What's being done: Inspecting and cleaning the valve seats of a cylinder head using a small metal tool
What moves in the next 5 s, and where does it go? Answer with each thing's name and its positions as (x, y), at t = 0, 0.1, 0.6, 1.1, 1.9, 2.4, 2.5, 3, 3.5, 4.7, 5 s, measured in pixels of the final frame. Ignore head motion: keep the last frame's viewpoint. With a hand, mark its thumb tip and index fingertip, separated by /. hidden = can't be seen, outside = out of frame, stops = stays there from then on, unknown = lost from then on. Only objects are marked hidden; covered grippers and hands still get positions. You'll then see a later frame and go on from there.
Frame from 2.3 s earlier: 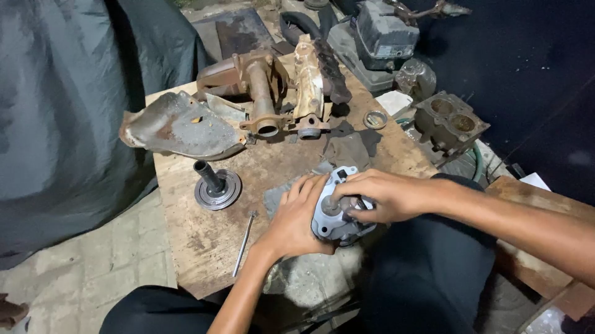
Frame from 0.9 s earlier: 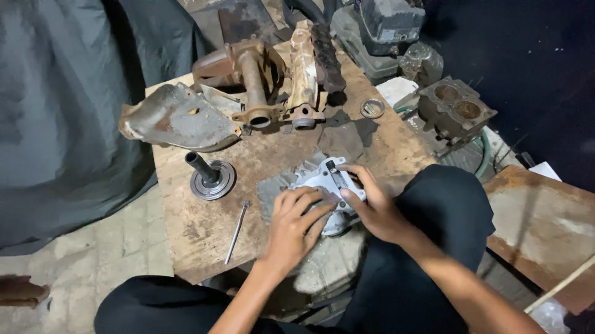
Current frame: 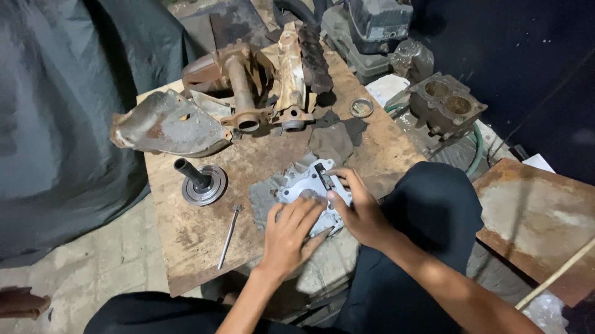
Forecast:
silver aluminium cylinder head: (314, 196) (315, 195) (314, 195) (313, 195) (313, 192) (313, 193) (312, 194) (314, 195) (322, 200) (314, 209) (315, 214)
small grey abrasive piece: hidden hidden hidden hidden hidden hidden hidden (350, 187) (363, 189) (357, 194) (354, 197)
left hand: (326, 233)/(322, 203) (327, 232)/(323, 215) (331, 233)/(323, 205) (337, 236)/(325, 195) (355, 255)/(325, 207) (350, 246)/(324, 202) (348, 242)/(326, 201) (311, 222)/(314, 205) (326, 225)/(307, 171) (335, 244)/(298, 201) (334, 246)/(298, 203)
right hand: (333, 196)/(330, 173) (333, 195)/(330, 174) (332, 195)/(332, 173) (334, 196)/(334, 172) (340, 189)/(332, 169) (337, 191)/(334, 171) (338, 191)/(333, 172) (341, 192)/(337, 174) (361, 185)/(363, 186) (353, 203)/(350, 194) (353, 209)/(348, 197)

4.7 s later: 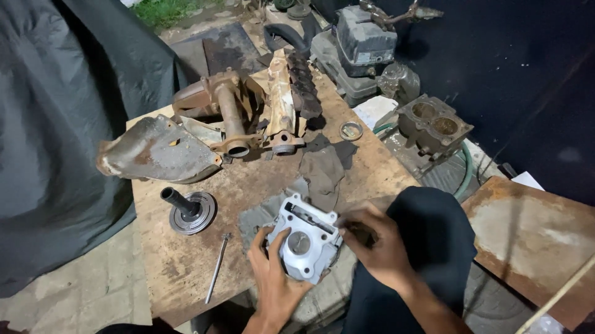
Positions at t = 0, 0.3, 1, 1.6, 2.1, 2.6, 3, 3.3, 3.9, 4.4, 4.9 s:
small grey abrasive piece: (346, 225) (343, 227) (317, 239) (319, 239) (321, 236) (317, 234) (313, 233) (315, 236) (311, 224) (325, 240) (307, 232)
left hand: (327, 275)/(288, 231) (326, 276)/(288, 233) (325, 275)/(291, 229) (321, 275)/(291, 227) (315, 277)/(290, 228) (315, 277)/(289, 228) (314, 277)/(288, 227) (311, 275)/(288, 226) (310, 277)/(286, 223) (312, 272)/(287, 220) (315, 281)/(288, 222)
right hand: (343, 233)/(339, 224) (343, 239)/(337, 227) (332, 252)/(313, 247) (318, 244)/(323, 238) (317, 246)/(331, 232) (311, 242)/(326, 230) (310, 242)/(325, 227) (309, 241)/(326, 227) (307, 231)/(312, 221) (324, 249)/(324, 238) (306, 237)/(308, 233)

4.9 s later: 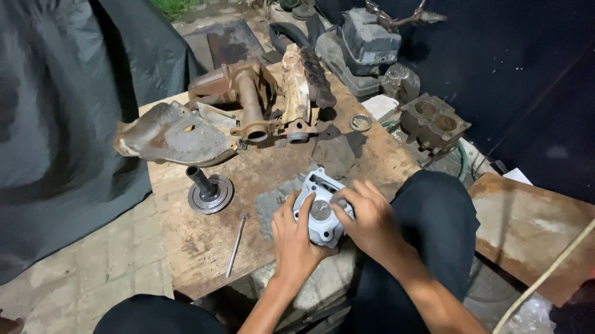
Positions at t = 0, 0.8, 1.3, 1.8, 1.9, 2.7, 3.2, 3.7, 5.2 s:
small grey abrasive piece: (336, 201) (338, 195) (336, 196) (340, 198) (330, 203) (341, 198) (328, 204) (336, 186) (361, 205)
left hand: (336, 253)/(314, 195) (331, 251)/(316, 192) (332, 250)/(317, 190) (335, 254)/(320, 191) (333, 254)/(320, 191) (337, 261)/(321, 193) (330, 260)/(318, 193) (319, 257)/(313, 189) (348, 241)/(304, 190)
right hand: (334, 206)/(338, 202) (342, 202)/(333, 195) (340, 201)/(325, 194) (343, 202)/(336, 199) (331, 206)/(327, 203) (346, 204)/(340, 205) (328, 208)/(329, 208) (344, 185)/(337, 177) (357, 211)/(362, 208)

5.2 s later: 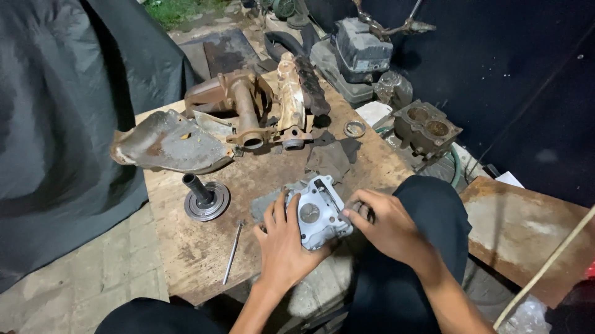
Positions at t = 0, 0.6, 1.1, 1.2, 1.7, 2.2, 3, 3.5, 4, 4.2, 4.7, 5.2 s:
small grey abrasive piece: (350, 210) (342, 216) (338, 211) (339, 214) (332, 207) (332, 207) (333, 205) (336, 206) (334, 203) (336, 208) (337, 207) (337, 215)
left hand: (339, 246)/(295, 196) (336, 244)/(303, 187) stops
right hand: (346, 216)/(351, 213) (340, 224)/(337, 215) (335, 218)/(331, 211) (337, 217)/(336, 214) (332, 206)/(328, 210) (335, 217)/(326, 209) (332, 217)/(327, 203) (336, 211)/(336, 202) (332, 206)/(333, 196) (334, 212)/(335, 199) (335, 211)/(336, 202) (336, 225)/(336, 211)

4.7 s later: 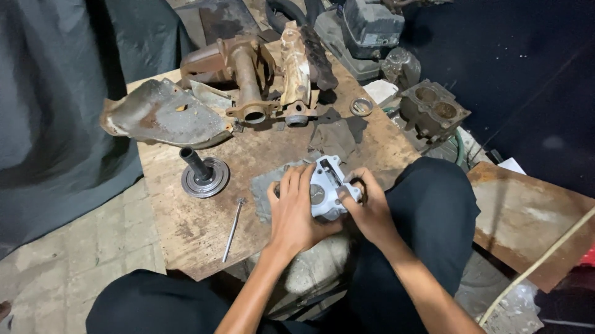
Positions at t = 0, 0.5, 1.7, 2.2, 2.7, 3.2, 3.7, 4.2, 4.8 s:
right hand: (343, 191)/(344, 182) (344, 206)/(344, 191) (351, 196)/(342, 200) (351, 194)/(349, 200) (347, 198)/(343, 204) (345, 193)/(334, 181) (345, 193)/(332, 174) (349, 197)/(337, 193) (342, 197)/(349, 193)

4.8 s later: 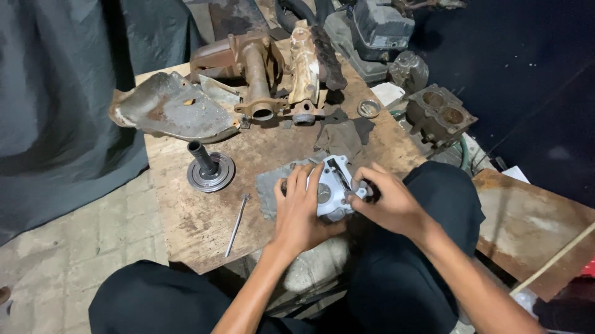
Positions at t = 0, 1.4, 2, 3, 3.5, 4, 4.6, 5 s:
small grey abrasive piece: (351, 193) (354, 198) (358, 197) (349, 185) (362, 193) (361, 211) (347, 198) (345, 195)
left hand: (343, 225)/(322, 162) (344, 226)/(321, 165) (351, 229)/(328, 165) (342, 224)/(324, 163) (349, 227)/(318, 173) (350, 229)/(322, 185) (350, 223)/(321, 188) (352, 221)/(320, 193)
right hand: (349, 198)/(356, 195) (359, 201)/(354, 204) (361, 207)/(357, 200) (349, 188)/(350, 187) (364, 194)/(360, 189) (364, 213)/(362, 207) (345, 199)/(350, 201) (343, 195)/(344, 199)

